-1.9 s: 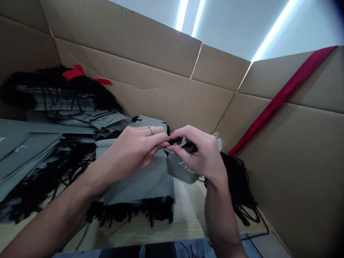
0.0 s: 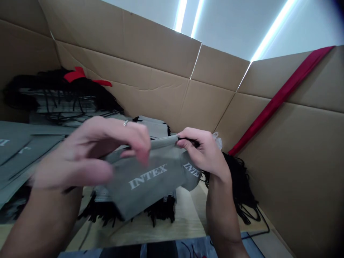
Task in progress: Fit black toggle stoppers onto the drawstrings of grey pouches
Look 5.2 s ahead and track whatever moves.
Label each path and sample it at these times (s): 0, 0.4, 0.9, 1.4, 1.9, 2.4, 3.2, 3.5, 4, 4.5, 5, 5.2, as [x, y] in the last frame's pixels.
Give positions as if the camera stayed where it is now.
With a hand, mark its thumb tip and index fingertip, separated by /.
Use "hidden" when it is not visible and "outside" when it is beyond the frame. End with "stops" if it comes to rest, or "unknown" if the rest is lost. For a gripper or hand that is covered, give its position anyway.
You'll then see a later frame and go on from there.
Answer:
grey INTEX drawstring pouch: [144, 176] [163, 180] [171, 198] [172, 190] [174, 190] [177, 208] [183, 216] [180, 209] [178, 194] [178, 198] [179, 208] [175, 208]
grey INTEX drawstring pouch: [191, 172] [193, 161] [194, 168] [194, 171] [194, 173] [194, 176] [197, 182] [196, 178] [196, 180] [195, 181] [194, 182] [192, 184]
right hand: [176, 142]/[174, 147] [182, 141]/[181, 141] [179, 145]/[183, 139] [179, 143]/[182, 140] [181, 145]/[178, 144] [182, 153]/[180, 150] [179, 157]/[184, 153] [181, 152]/[182, 147] [184, 147]/[182, 145] [183, 150]/[183, 149] [182, 155]/[182, 155] [181, 157]/[180, 155]

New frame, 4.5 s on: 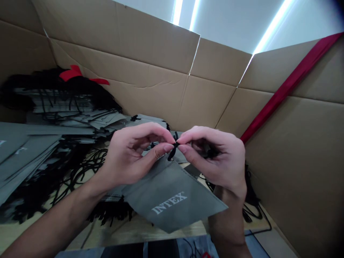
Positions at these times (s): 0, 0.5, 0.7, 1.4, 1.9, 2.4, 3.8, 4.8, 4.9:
grey INTEX drawstring pouch: [172, 199] [174, 208] [170, 209] [166, 204] [160, 222] [165, 202] [156, 215] [158, 227] [159, 228]
grey INTEX drawstring pouch: [192, 180] [191, 181] [189, 183] [186, 181] [187, 183] [186, 182] [182, 186] [186, 189] [185, 189]
left hand: [176, 147]/[173, 146] [163, 155]/[175, 155] [161, 152]/[172, 155] [160, 145]/[173, 149] [165, 147]/[170, 150] [163, 155]/[165, 161] [162, 157]/[165, 156] stops
right hand: [178, 147]/[178, 146] [179, 153]/[178, 152] [177, 154]/[176, 153] [179, 152]/[176, 148] [176, 152]/[177, 149] [176, 153]/[172, 152] [173, 157]/[172, 156] stops

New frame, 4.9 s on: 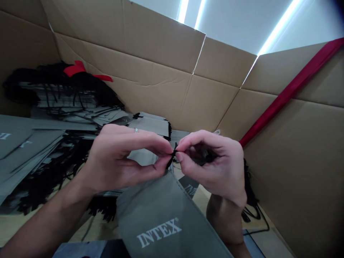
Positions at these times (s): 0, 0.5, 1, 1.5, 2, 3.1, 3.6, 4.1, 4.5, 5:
grey INTEX drawstring pouch: [164, 222] [165, 213] [162, 227] [172, 212] [165, 226] [156, 207] [153, 219] [145, 208] [145, 206] [151, 205]
grey INTEX drawstring pouch: [189, 187] [182, 189] [183, 192] hidden hidden [184, 181] [184, 182] [184, 184] [188, 190] [187, 191]
left hand: [168, 156]/[170, 155] [164, 162]/[167, 162] [166, 164]/[170, 159] [166, 153]/[169, 156] [170, 156]/[168, 152] [166, 154]/[174, 156] [169, 153]/[169, 152] [174, 146]/[177, 139] [173, 150]/[176, 147] [174, 151]/[173, 148]
right hand: [178, 156]/[178, 155] [177, 160]/[175, 160] [177, 159]/[177, 160] [177, 152]/[173, 150] [176, 154]/[179, 152] [179, 153]/[178, 150] [177, 151]/[178, 153] [176, 146]/[180, 140] [173, 144]/[178, 147] [167, 154]/[176, 141]

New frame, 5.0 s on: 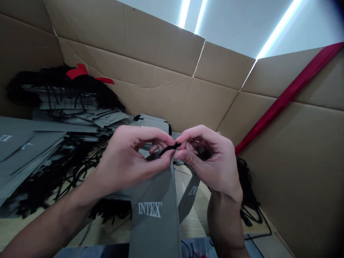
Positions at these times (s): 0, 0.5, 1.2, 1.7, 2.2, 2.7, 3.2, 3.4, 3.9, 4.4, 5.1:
grey INTEX drawstring pouch: [154, 208] [149, 207] [151, 212] [151, 216] [153, 213] [149, 214] [147, 206] [146, 207] [146, 204] [150, 190] [147, 199]
grey INTEX drawstring pouch: [189, 193] [186, 196] [190, 198] [189, 192] [189, 196] [194, 188] [185, 193] [185, 195] [187, 195] [202, 203] [187, 194]
left hand: [175, 153]/[175, 151] [171, 154]/[174, 155] [173, 157]/[174, 156] [174, 160]/[176, 158] [170, 159]/[173, 159] [168, 164]/[170, 162] [172, 158]/[172, 156] [168, 156]/[171, 157] [171, 156]/[163, 164] [169, 156]/[160, 164] [168, 160]/[158, 169]
right hand: [169, 157]/[178, 144] [170, 156]/[179, 152] [172, 156]/[179, 150] [175, 164]/[174, 151] [169, 161]/[177, 156] [176, 153]/[175, 147] [169, 162]/[175, 154] [168, 162]/[175, 155] [172, 156]/[180, 150] [170, 173]/[174, 144] [162, 172]/[172, 159]

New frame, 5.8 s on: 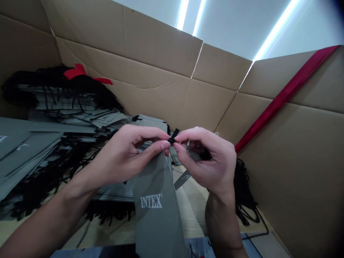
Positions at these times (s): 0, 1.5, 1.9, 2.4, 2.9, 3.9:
grey INTEX drawstring pouch: [155, 204] [149, 215] [140, 204] [139, 206] [127, 211] [143, 177]
grey INTEX drawstring pouch: [183, 178] [174, 195] [167, 182] [188, 201] [178, 195] [180, 209]
left hand: [170, 145]/[172, 151] [164, 160]/[164, 158] [177, 153]/[175, 164] [173, 166]/[163, 178] [167, 161]/[153, 170] [164, 133]/[156, 149]
right hand: [176, 145]/[175, 144] [174, 159]/[178, 157] [178, 149]/[180, 148] [170, 175]/[174, 164] [164, 177]/[171, 155] [190, 136]/[186, 150]

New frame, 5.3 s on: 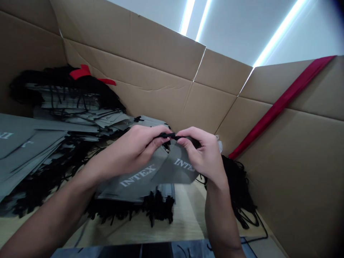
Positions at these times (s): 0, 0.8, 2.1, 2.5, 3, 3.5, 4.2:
grey INTEX drawstring pouch: [137, 174] [141, 171] [137, 179] [137, 180] [136, 188] [140, 187] [128, 186]
grey INTEX drawstring pouch: [182, 165] [194, 158] [180, 164] [179, 166] [182, 173] [179, 178] [179, 182]
left hand: [167, 137]/[172, 144] [167, 137]/[167, 141] [173, 138]/[170, 149] [174, 142]/[176, 150] [168, 147]/[181, 151] [169, 144]/[180, 152] [178, 154]/[172, 166]
right hand: [179, 137]/[175, 140] [188, 141]/[184, 147] [183, 141]/[179, 139] [186, 144]/[180, 144] [180, 150]/[181, 148] [180, 150]/[183, 149] [178, 160]/[184, 139]

